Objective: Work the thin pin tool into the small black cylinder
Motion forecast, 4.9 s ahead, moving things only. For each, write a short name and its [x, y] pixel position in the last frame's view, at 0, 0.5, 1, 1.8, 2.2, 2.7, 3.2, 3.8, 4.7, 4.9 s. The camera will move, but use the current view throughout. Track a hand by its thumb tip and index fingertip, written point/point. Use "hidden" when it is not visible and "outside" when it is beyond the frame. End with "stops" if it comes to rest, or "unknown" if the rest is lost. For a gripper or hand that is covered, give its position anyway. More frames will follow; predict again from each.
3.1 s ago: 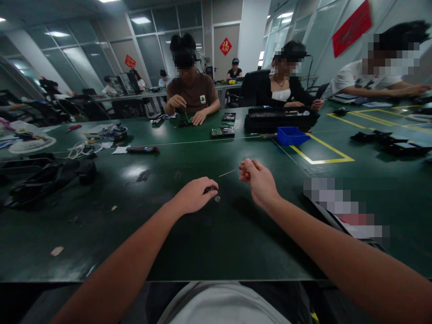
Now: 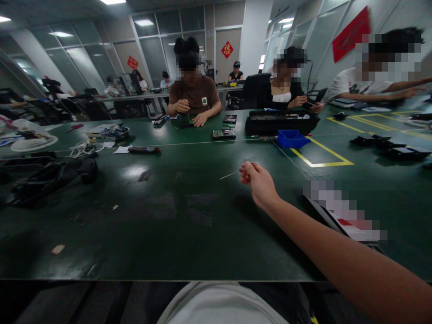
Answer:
small black cylinder: hidden hidden [43, 191] [198, 174] [210, 183] stops
right hand: [245, 161]/[241, 168] [244, 162]/[241, 168] [243, 163]/[239, 168] [242, 163]/[238, 171] [240, 166]/[238, 171] [239, 167]/[236, 170] [237, 169]/[234, 171] [233, 173]/[233, 177] [236, 173]/[235, 172] [239, 166]/[237, 170]

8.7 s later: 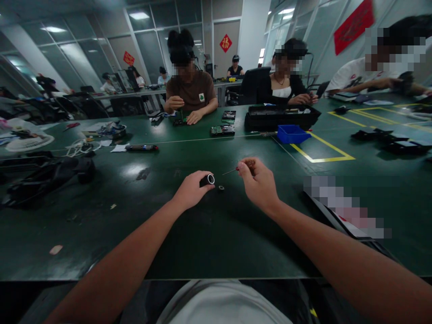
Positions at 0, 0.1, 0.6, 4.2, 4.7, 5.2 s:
thin pin tool with red handle: [235, 170] [235, 168] [235, 166] [231, 172] [231, 179] [230, 175]
small black cylinder: [208, 180] [207, 178] [216, 182] hidden hidden hidden
small black cylinder: hidden hidden hidden [136, 176] [211, 176] [210, 183]
left hand: [213, 185]/[214, 176] [212, 183]/[213, 172] [225, 187]/[222, 181] [148, 179]/[146, 173] [215, 184]/[216, 172] [214, 188]/[218, 179]
right hand: [240, 163]/[237, 167] [239, 163]/[236, 165] [239, 163]/[236, 162] [233, 168]/[229, 168] [232, 171]/[231, 175] [232, 170]/[229, 172]

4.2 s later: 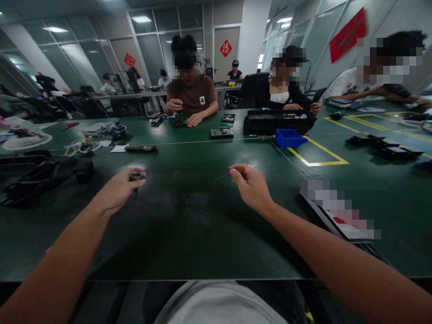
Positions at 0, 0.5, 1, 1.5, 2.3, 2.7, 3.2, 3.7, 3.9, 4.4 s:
small black cylinder: [136, 176] [210, 178] [209, 185] stops
left hand: [148, 180]/[146, 173] [214, 185]/[215, 174] [213, 190]/[216, 181] [213, 188]/[216, 177] stops
right hand: [231, 170]/[228, 170] [230, 173]/[230, 177] [231, 173]/[228, 174] [235, 169]/[232, 170] [228, 172]/[233, 176] [231, 173]/[227, 179] [232, 172]/[229, 170] [240, 162]/[237, 169] [240, 162]/[237, 168] [231, 172]/[229, 174]

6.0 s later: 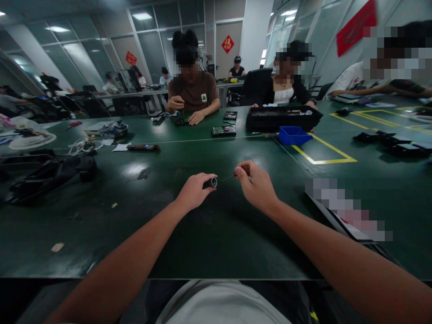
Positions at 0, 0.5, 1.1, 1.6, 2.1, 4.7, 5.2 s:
small black cylinder: [211, 183] [212, 185] [206, 176] [218, 184] [220, 183] hidden hidden
small round metal insert: hidden [217, 185] [225, 188] hidden hidden hidden hidden
left hand: [214, 188]/[218, 177] [214, 190]/[219, 179] [214, 178]/[211, 170] [229, 188]/[221, 185] [228, 188]/[220, 188] unknown

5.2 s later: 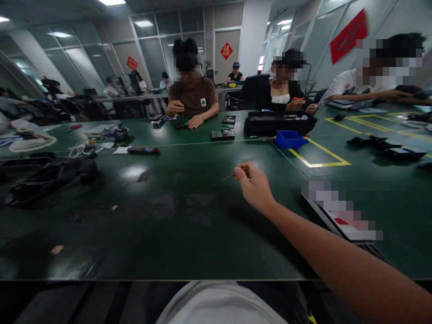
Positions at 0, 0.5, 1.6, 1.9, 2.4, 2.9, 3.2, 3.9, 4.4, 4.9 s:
small black cylinder: hidden [42, 195] [213, 188] [212, 184] stops
right hand: [236, 168]/[234, 172] [236, 169]/[233, 172] [233, 171]/[234, 177] [239, 170]/[236, 171] [236, 171]/[234, 172] [233, 174]/[233, 175] [236, 169]/[233, 175] [245, 159]/[240, 169] [237, 165]/[235, 172] [233, 171]/[232, 177]

